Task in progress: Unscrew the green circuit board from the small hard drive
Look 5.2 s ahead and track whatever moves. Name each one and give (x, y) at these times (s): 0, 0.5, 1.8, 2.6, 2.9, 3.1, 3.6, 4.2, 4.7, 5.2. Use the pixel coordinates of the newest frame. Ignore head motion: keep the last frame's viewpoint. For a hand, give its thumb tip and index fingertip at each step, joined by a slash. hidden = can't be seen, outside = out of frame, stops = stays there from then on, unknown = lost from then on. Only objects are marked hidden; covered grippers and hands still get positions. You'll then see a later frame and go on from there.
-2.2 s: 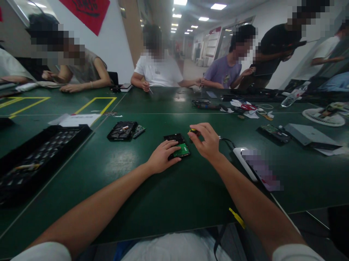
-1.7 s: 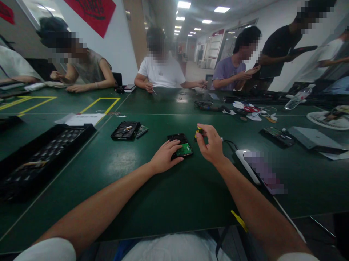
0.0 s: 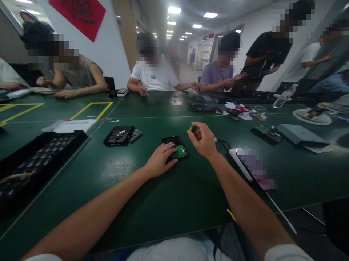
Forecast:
right hand: (190, 132)/(192, 124) (190, 133)/(190, 125) (189, 134)/(190, 123) (187, 136)/(185, 129) (190, 134)/(188, 124) stops

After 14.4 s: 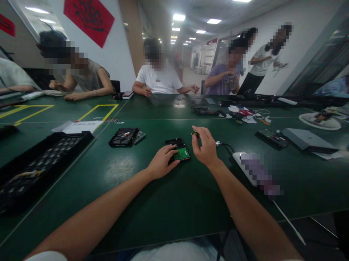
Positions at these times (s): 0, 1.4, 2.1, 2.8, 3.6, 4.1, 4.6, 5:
right hand: (194, 136)/(192, 127) (192, 135)/(194, 129) (193, 136)/(193, 127) (194, 136)/(193, 127) (191, 136)/(193, 130) (189, 135)/(193, 131) (192, 134)/(195, 130) (200, 128)/(193, 130)

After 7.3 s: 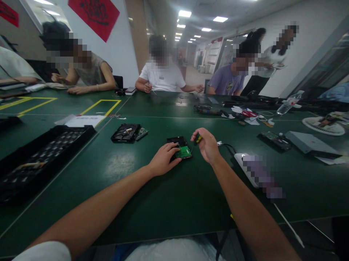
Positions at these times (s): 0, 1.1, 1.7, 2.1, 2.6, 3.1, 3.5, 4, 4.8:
right hand: (200, 130)/(196, 134) (201, 128)/(196, 135) (198, 130)/(196, 135) (206, 126)/(200, 139) (202, 129)/(200, 137) (194, 132)/(196, 135) (205, 126)/(200, 136) (210, 126)/(197, 138) (207, 126)/(199, 134)

